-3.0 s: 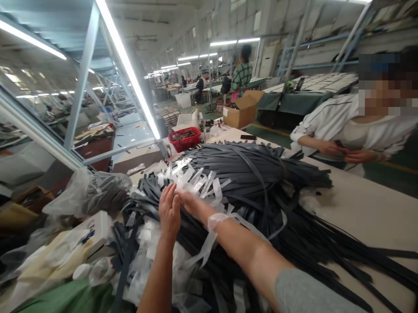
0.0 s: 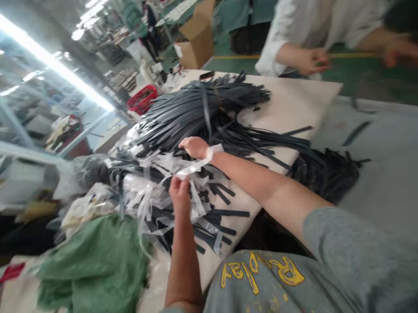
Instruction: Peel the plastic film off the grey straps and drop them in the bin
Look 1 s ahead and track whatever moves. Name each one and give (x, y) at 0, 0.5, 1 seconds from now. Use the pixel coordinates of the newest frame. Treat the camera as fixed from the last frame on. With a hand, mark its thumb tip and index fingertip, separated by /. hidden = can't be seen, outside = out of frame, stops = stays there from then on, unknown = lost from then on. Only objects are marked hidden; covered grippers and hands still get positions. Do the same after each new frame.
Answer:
strip of translucent plastic film: (198, 164) (182, 256) (177, 264)
left hand: (182, 178)/(181, 177) (174, 231)/(170, 236) (167, 245)/(163, 252)
right hand: (181, 149)/(175, 150) (279, 244)/(267, 239) (234, 267)/(237, 272)

